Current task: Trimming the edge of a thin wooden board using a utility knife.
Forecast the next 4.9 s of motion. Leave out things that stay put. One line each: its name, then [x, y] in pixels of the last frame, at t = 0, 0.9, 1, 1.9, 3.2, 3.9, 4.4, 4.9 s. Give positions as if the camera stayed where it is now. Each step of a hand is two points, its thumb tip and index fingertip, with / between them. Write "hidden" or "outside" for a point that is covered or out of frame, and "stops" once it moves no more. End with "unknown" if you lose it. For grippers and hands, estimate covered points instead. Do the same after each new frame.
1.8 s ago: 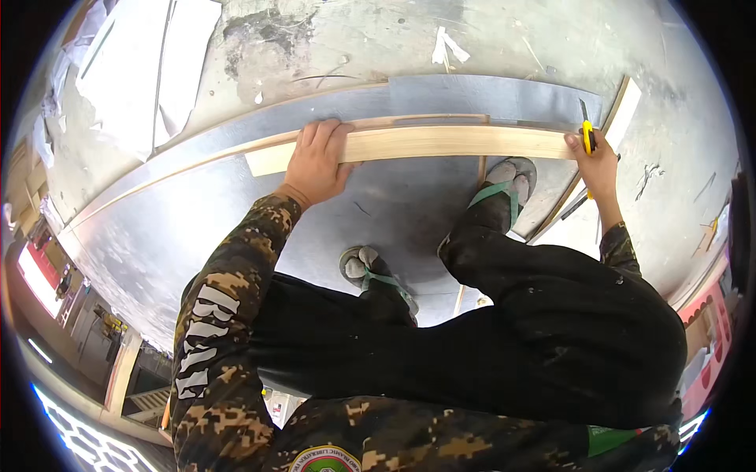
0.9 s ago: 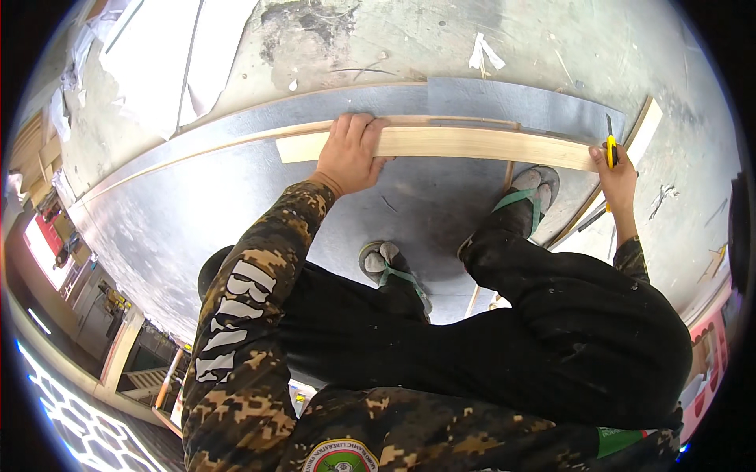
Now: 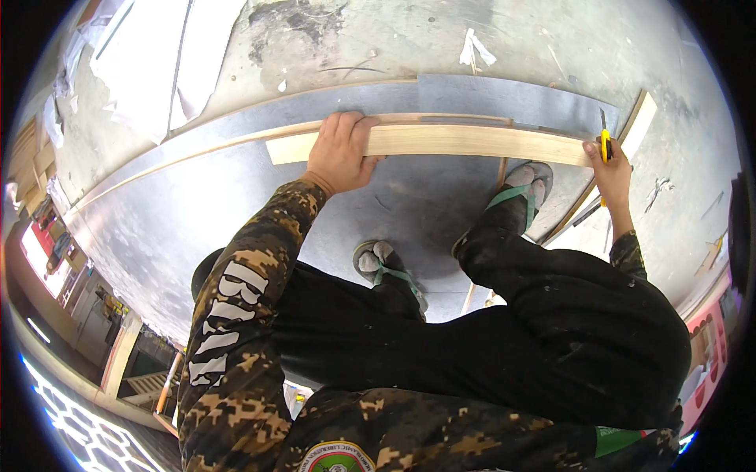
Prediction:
light wooden straightedge board: [444, 139] [445, 138] [444, 136] [446, 129] [441, 135] [425, 135] [438, 136] [445, 141]
yellow utility knife: [606, 144] [601, 139] [607, 135] [610, 134] [473, 96] [461, 91] [466, 92] [523, 130]
left hand: [377, 154]/[375, 118] [386, 153]/[373, 118] [388, 152]/[372, 117] [396, 146]/[373, 114] [396, 144]/[377, 116] [277, 131]/[269, 146] [284, 126]/[280, 139] [268, 138]/[268, 143]
right hand: [587, 141]/[600, 143] [582, 143]/[602, 139] [584, 140]/[609, 134] [584, 133]/[612, 136] [462, 134]/[483, 92] [455, 125]/[472, 81] [460, 127]/[480, 84] [523, 158]/[518, 125]

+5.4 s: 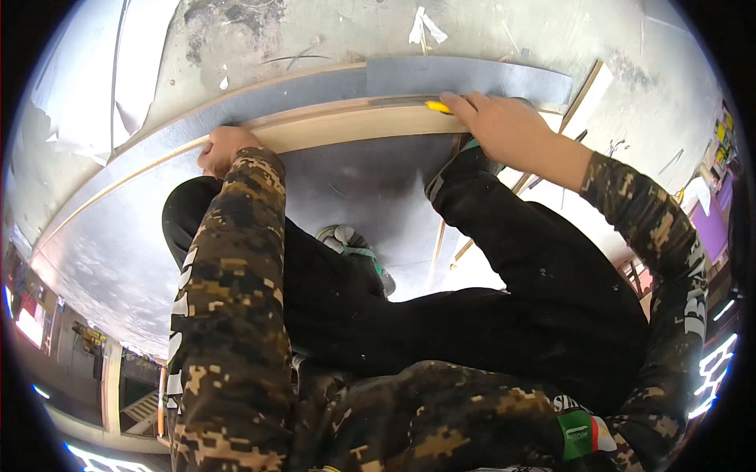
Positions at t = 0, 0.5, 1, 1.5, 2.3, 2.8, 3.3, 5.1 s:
light wooden straightedge board: [390, 123] [387, 128] [384, 129] [404, 135] [387, 131] [387, 128] [388, 128] [379, 128]
yellow utility knife: [442, 107] [411, 113] [401, 111] [418, 114] [405, 113] [427, 112] [440, 116] [425, 112]
left hand: [217, 142]/[219, 144] [220, 143]/[212, 148] [213, 146]/[208, 152] [264, 150]/[259, 156] [226, 150]/[221, 154] [234, 148]/[225, 151] [238, 150]/[229, 153] [225, 142]/[236, 140]
right hand: [480, 132]/[450, 98] [445, 127]/[428, 104] [433, 123]/[421, 105] [450, 127]/[441, 112] [443, 124]/[428, 106] [464, 126]/[452, 107] [472, 129]/[468, 114] [464, 128]/[456, 111]

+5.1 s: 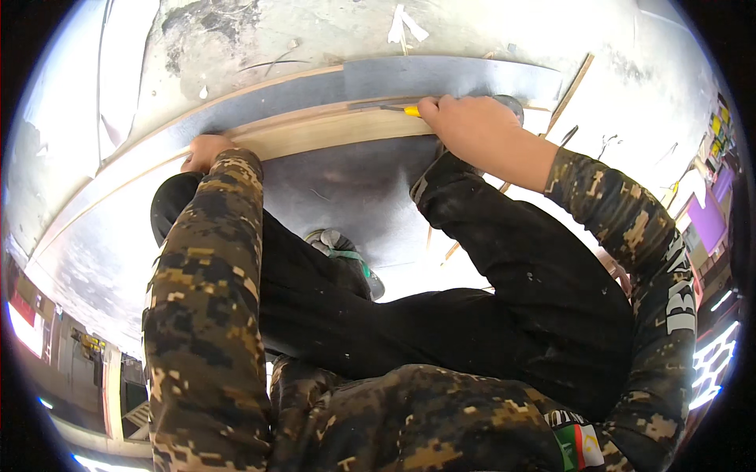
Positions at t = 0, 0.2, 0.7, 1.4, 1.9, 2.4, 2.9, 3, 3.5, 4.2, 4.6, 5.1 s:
yellow utility knife: [413, 111] [429, 112] [458, 113] [477, 110] [406, 117] [424, 112] [463, 112] [469, 112] [423, 115] [438, 113] [477, 112] [400, 115]
left hand: [220, 143]/[231, 140] [222, 138]/[235, 136] [237, 134]/[251, 139] [219, 136]/[236, 135] [250, 132]/[266, 131] [220, 139]/[232, 137] [222, 134]/[236, 137] [225, 133]/[239, 137] [220, 131]/[232, 130] [203, 143]/[206, 142] [201, 143]/[204, 141] unknown
right hand: [453, 127]/[445, 109] [464, 128]/[455, 110] [495, 135]/[483, 115] [506, 127]/[502, 112] [439, 131]/[432, 113] [464, 131]/[451, 108] [497, 133]/[486, 111] [500, 131]/[492, 111] [457, 131]/[451, 112] [475, 133]/[463, 112] [504, 131]/[497, 114] [434, 130]/[426, 111]

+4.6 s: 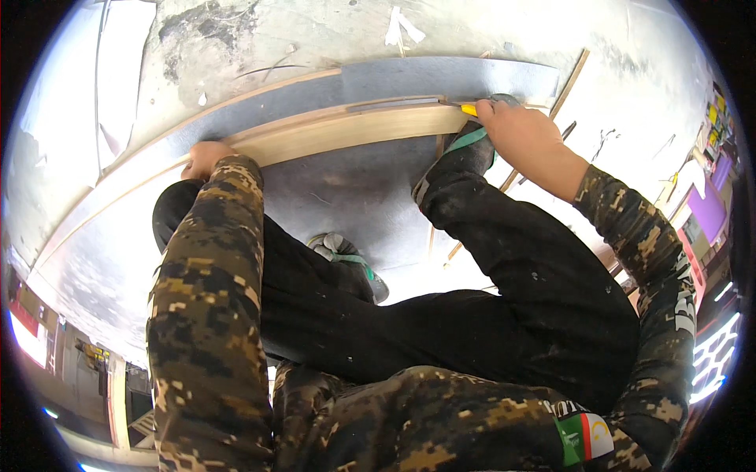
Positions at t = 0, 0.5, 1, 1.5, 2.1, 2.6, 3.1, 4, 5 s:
light wooden straightedge board: [371, 126] [373, 127] [374, 129] [373, 128] [375, 129] [375, 129] [368, 118] [538, 30] [544, 62]
yellow utility knife: [471, 110] [394, 117] [417, 114] [440, 114] [390, 114] [464, 110] [428, 102] [576, 48] [567, 97]
thin gray laminate offcut: [396, 103] [396, 103] [396, 103] [396, 103] [396, 103] [396, 103] [396, 103] [396, 103] [440, 95]
right hand: [499, 128]/[491, 111] [430, 131]/[420, 111] [450, 133]/[442, 113] [474, 132]/[469, 117] [424, 129]/[417, 111] [489, 126]/[485, 111] [444, 128]/[439, 98] [551, 72]/[571, 55] [540, 104]/[558, 104]

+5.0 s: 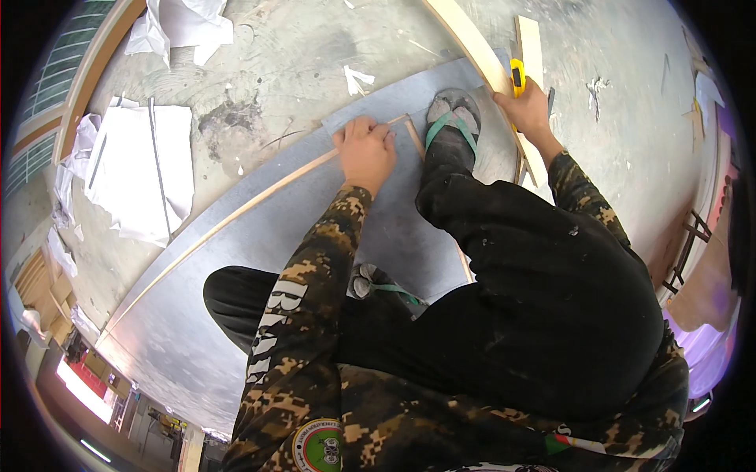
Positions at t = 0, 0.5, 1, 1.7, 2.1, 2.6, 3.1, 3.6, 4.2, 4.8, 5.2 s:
light wooden straightedge board: [482, 57] [486, 73] [489, 79] [488, 81] [502, 83] [484, 80] [428, 113] [409, 120] [415, 151] [432, 157] [429, 166]
yellow utility knife: [517, 76] [520, 93] [524, 103] [521, 106] [534, 109] [544, 147] [475, 172] [474, 202] [471, 236] [471, 240] [468, 259]
thin gray laminate offcut: [390, 123] hidden hidden [263, 134] [248, 156] [248, 156] [248, 156] hidden hidden hidden hidden
left hand: [390, 137]/[388, 130] [410, 123]/[405, 119] [408, 122]/[403, 119] [264, 139]/[259, 124] [318, 122]/[295, 106] [347, 122]/[326, 111] [342, 124]/[323, 108] [412, 139]/[421, 96] [409, 146]/[425, 136] [413, 133]/[440, 129] [407, 133]/[435, 130]
right hand: [495, 94]/[516, 87] [501, 110]/[519, 101] [503, 119]/[522, 113] [499, 121]/[520, 110] [512, 123]/[530, 121] [518, 165]/[542, 153] [451, 195]/[474, 182] [425, 198]/[445, 183] [449, 244]/[477, 227] [454, 250]/[476, 241] [458, 260]/[472, 255]

